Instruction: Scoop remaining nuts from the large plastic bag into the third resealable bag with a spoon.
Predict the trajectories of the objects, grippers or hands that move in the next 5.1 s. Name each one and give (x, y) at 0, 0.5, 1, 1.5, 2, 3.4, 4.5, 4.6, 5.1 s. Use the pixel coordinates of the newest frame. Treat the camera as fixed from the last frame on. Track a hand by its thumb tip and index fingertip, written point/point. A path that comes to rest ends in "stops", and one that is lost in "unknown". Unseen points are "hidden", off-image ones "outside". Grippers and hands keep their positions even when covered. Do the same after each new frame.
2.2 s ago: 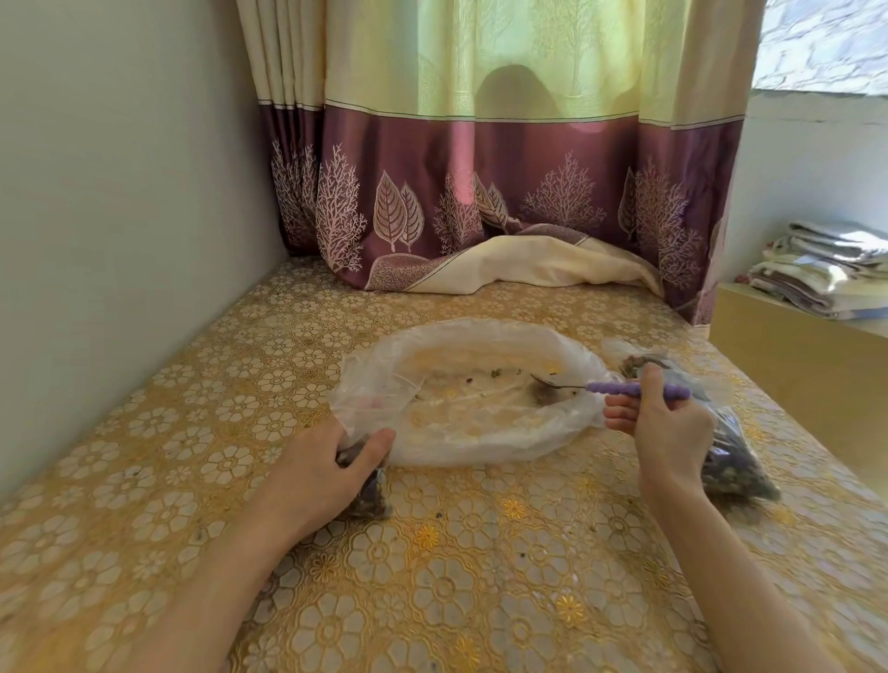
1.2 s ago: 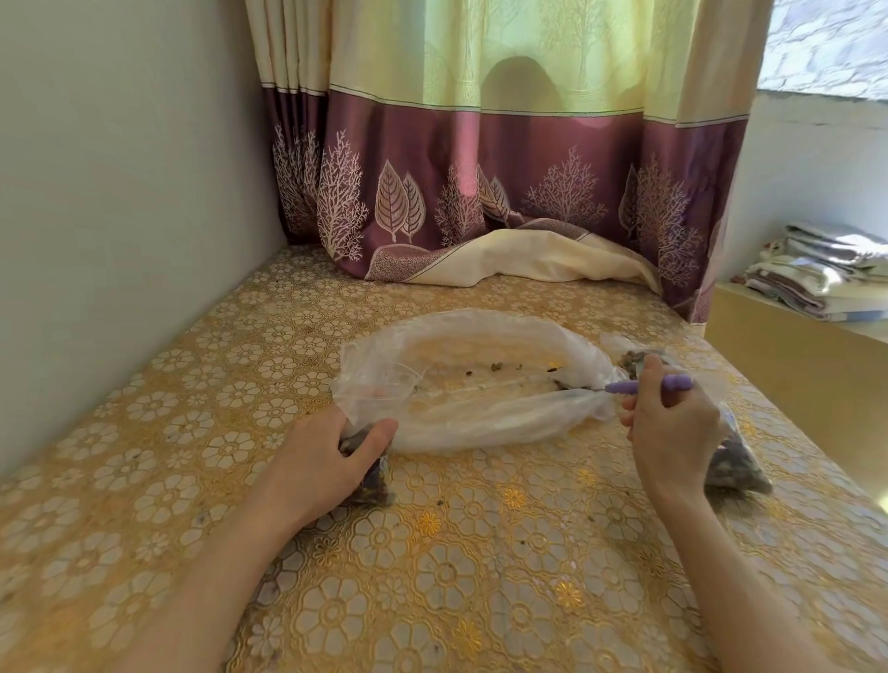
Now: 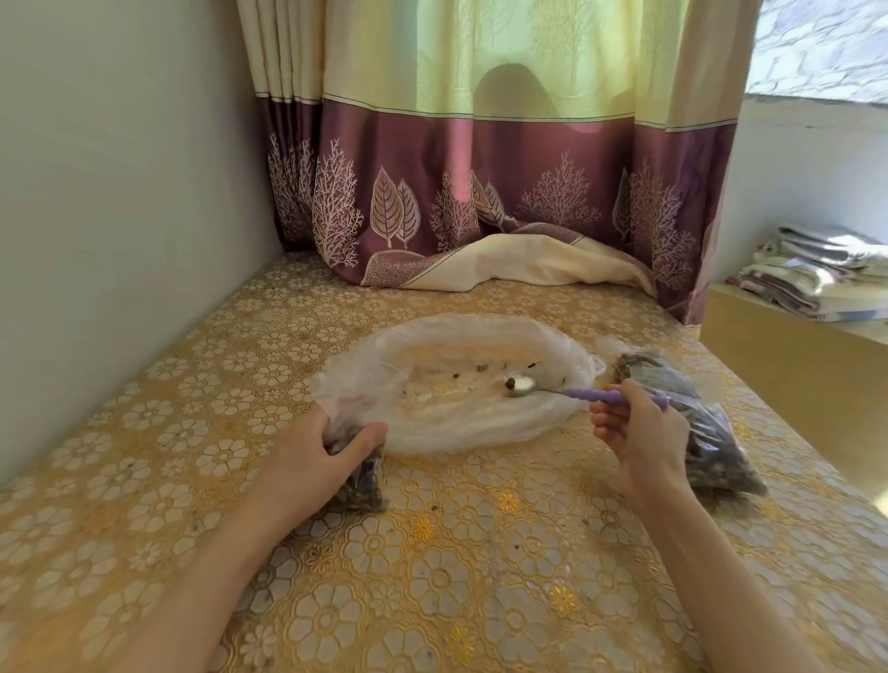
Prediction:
metal spoon with purple handle: (586, 394) (479, 333) (529, 301) (460, 397) (412, 449) (408, 407) (435, 295) (412, 306) (526, 350)
small partly filled resealable bag of nuts: (355, 447) (352, 444) (346, 444) (311, 423) (277, 402) (267, 431) (312, 431) stops
large translucent white plastic bag: (463, 386) (463, 386) (463, 386) (459, 374) (445, 462) (450, 454) stops
left hand: (383, 426)/(348, 423) (389, 436)/(367, 396) (369, 408)/(351, 436) (329, 383)/(342, 396) (287, 359)/(298, 378) (283, 380)/(295, 404) (348, 394)/(321, 398) (350, 400)/(324, 392) (349, 402)/(342, 386)
right hand: (617, 381)/(587, 394) (529, 310)/(502, 329) (582, 254)/(550, 291) (440, 432)/(470, 416) (351, 480)/(377, 485) (429, 372)/(405, 408) (480, 254)/(440, 290) (452, 268)/(418, 294) (561, 305)/(528, 349)

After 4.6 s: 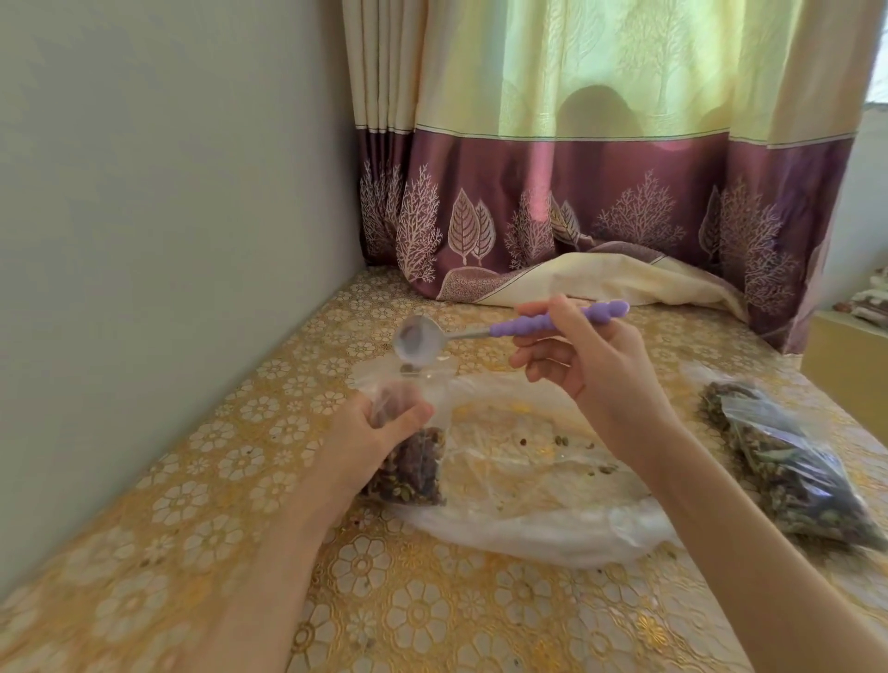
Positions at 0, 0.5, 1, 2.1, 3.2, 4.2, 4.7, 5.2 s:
metal spoon with purple handle: (509, 327) (616, 374) (654, 415) (532, 415) (554, 322) (700, 473) (698, 474) (611, 371)
small partly filled resealable bag of nuts: (405, 438) (405, 440) (409, 440) (408, 441) (409, 441) (416, 456) (416, 458) (419, 450)
left hand: (443, 411)/(413, 401) (441, 413)/(432, 397) (440, 415)/(432, 400) (442, 411)/(427, 391) (442, 418)/(433, 389) (448, 429)/(440, 423) (445, 435)/(437, 439) (453, 437)/(443, 420)
right hand: (550, 294)/(515, 317) (656, 332)/(619, 374) (688, 374)/(648, 416) (562, 379)/(537, 415) (607, 290)/(567, 304) (749, 442)/(695, 473) (749, 453)/(704, 469) (677, 335)/(622, 372)

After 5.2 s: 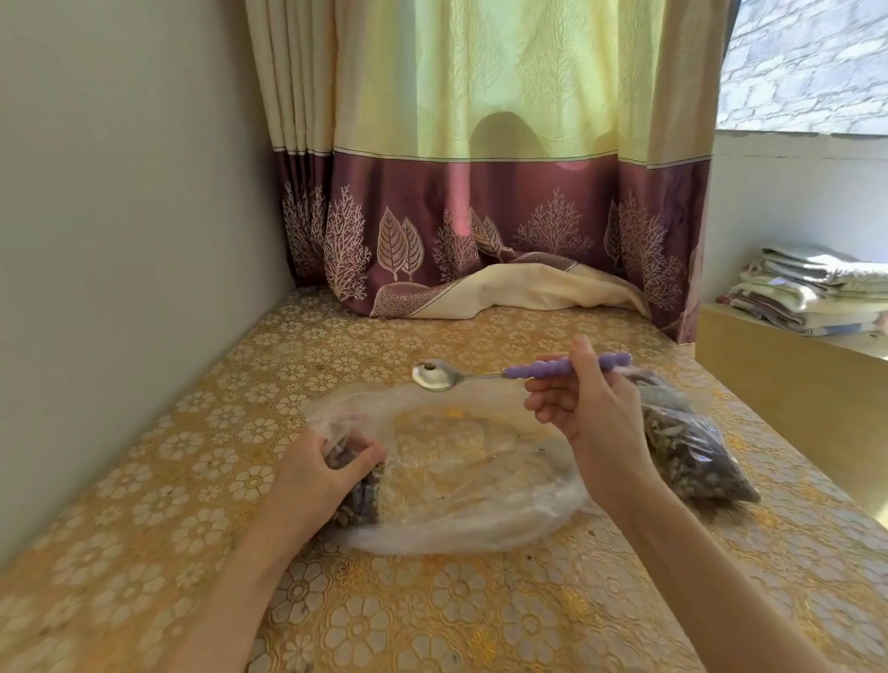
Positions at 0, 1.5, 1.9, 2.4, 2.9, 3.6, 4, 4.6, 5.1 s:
metal spoon with purple handle: (520, 372) (588, 448) (556, 415) (439, 378) (563, 381) (548, 390) (491, 382) (573, 370) (575, 427)
small partly filled resealable bag of nuts: (352, 466) (356, 472) (358, 468) (354, 463) (347, 452) (328, 435) (316, 425) (363, 459) (393, 493)
large translucent white plastic bag: (463, 466) (463, 466) (463, 466) (463, 466) (463, 466) (463, 465) (466, 530) (526, 556) (526, 556)
left hand: (385, 449)/(374, 435) (390, 449)/(363, 458) (390, 441)/(368, 434) (380, 432)/(361, 418) (360, 408)/(363, 431) (338, 393)/(357, 406) (318, 383)/(340, 394) (380, 416)/(393, 429) (416, 446)/(423, 473)
right hand: (572, 335)/(529, 372) (616, 424)/(581, 446) (586, 390)/(552, 410) (465, 371)/(449, 365) (600, 301)/(575, 353) (559, 421)/(566, 417) (515, 384)/(515, 393) (545, 291)/(541, 331) (600, 384)/(583, 421)

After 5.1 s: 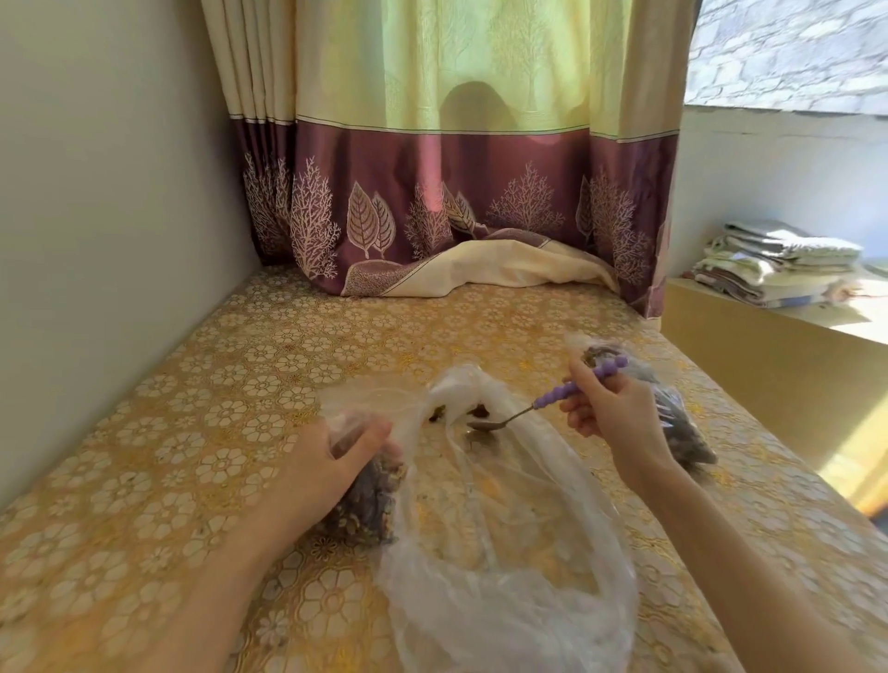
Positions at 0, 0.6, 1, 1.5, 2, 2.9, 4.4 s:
metal spoon with purple handle: (547, 400) (522, 405) (508, 410) (531, 417) (530, 395) (536, 405) (491, 411)
left hand: (389, 422)/(397, 449) (405, 443)/(400, 485) (402, 443)/(387, 499) (404, 448)/(406, 441) (401, 448)/(401, 438) (402, 446)/(400, 439) (397, 437)/(397, 433)
right hand: (571, 357)/(554, 393) (536, 391)/(522, 402) (528, 404)/(511, 414) (558, 413)/(548, 417) (550, 378)/(531, 398) (565, 386)/(549, 398) (515, 391)/(497, 408)

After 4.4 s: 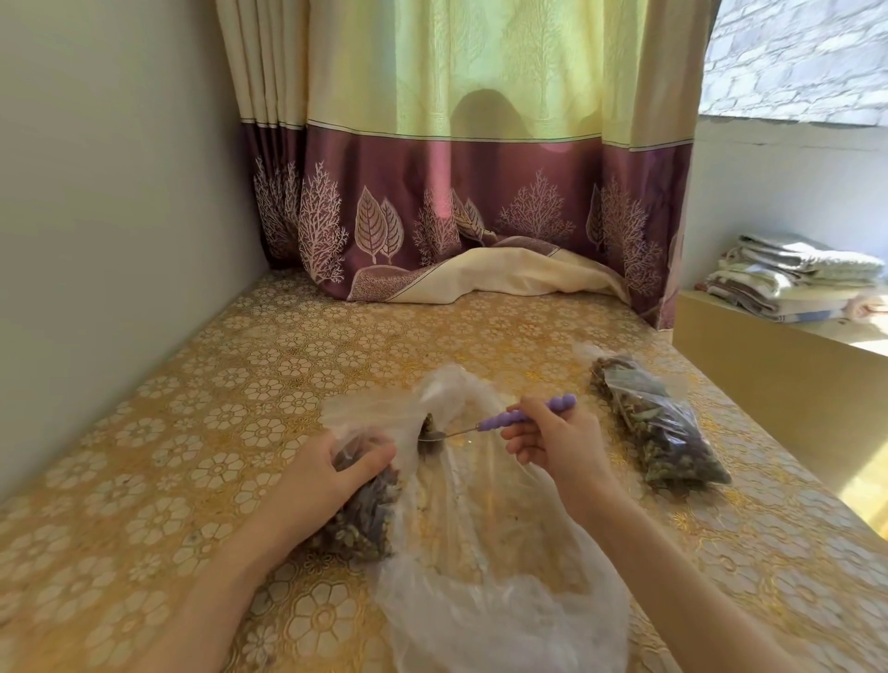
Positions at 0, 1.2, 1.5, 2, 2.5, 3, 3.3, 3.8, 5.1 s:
metal spoon with purple handle: (494, 422) (487, 422) (502, 427) (492, 365) (499, 359) (547, 395) (534, 414) (524, 423) (535, 404)
small partly filled resealable bag of nuts: (366, 486) (363, 490) (363, 488) (363, 487) (356, 482) (278, 431) (271, 426) (279, 415) (279, 415)
large translucent white plastic bag: (497, 530) (497, 530) (497, 530) (497, 530) (497, 530) (497, 530) (497, 530) (490, 521) (492, 452)
left hand: (396, 447)/(396, 443) (395, 451)/(372, 460) (396, 452)/(390, 460) (397, 456)/(396, 432) (374, 426)/(387, 421) (284, 379)/(278, 385) (265, 377)/(184, 371) (451, 377)/(413, 356) (471, 358)/(437, 289)
right hand: (519, 402)/(500, 419) (508, 424)/(496, 416) (530, 426)/(518, 423) (533, 350)/(511, 356) (538, 333)/(516, 347) (574, 357)/(555, 380) (566, 384)/(546, 404) (553, 399)/(529, 425) (546, 397)/(539, 400)

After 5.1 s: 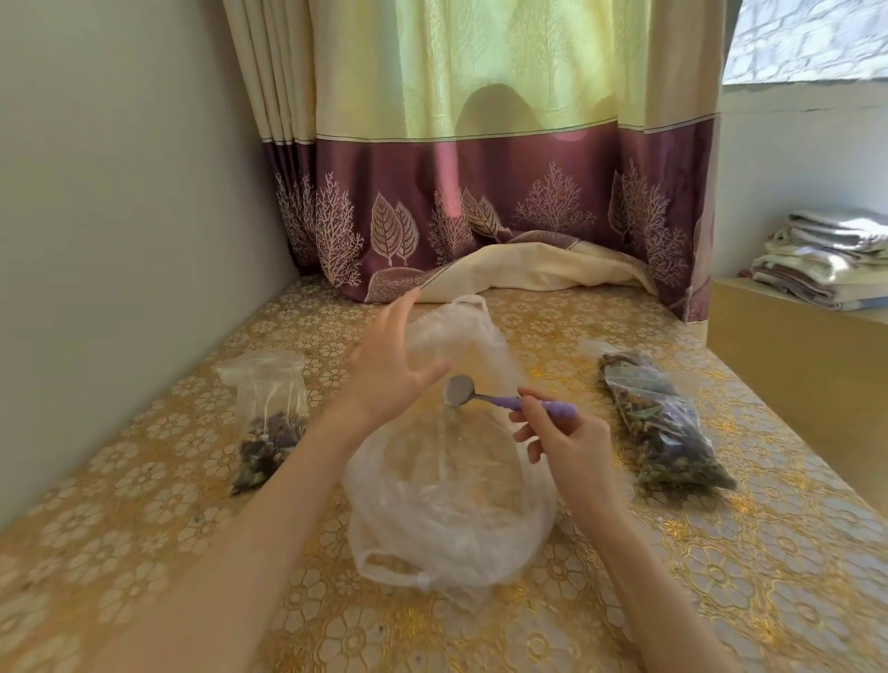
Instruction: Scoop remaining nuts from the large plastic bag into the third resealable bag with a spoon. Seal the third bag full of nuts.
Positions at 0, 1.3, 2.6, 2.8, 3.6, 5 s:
metal spoon with purple handle: (508, 402) (497, 413) (497, 391) (502, 386) (540, 423) (482, 421)
large translucent white plastic bag: (450, 450) (460, 451) (463, 379) (466, 377) (462, 390) (462, 390)
left hand: (451, 357)/(419, 291) (390, 424)/(331, 386) (383, 319)/(424, 298) (373, 314)/(415, 285) (479, 507)/(483, 493) (258, 363)/(260, 368)
right hand: (523, 396)/(507, 399) (516, 403)/(499, 404) (515, 366)/(493, 388) (525, 364)/(500, 385) (573, 415)/(546, 426) (267, 442)/(295, 416)

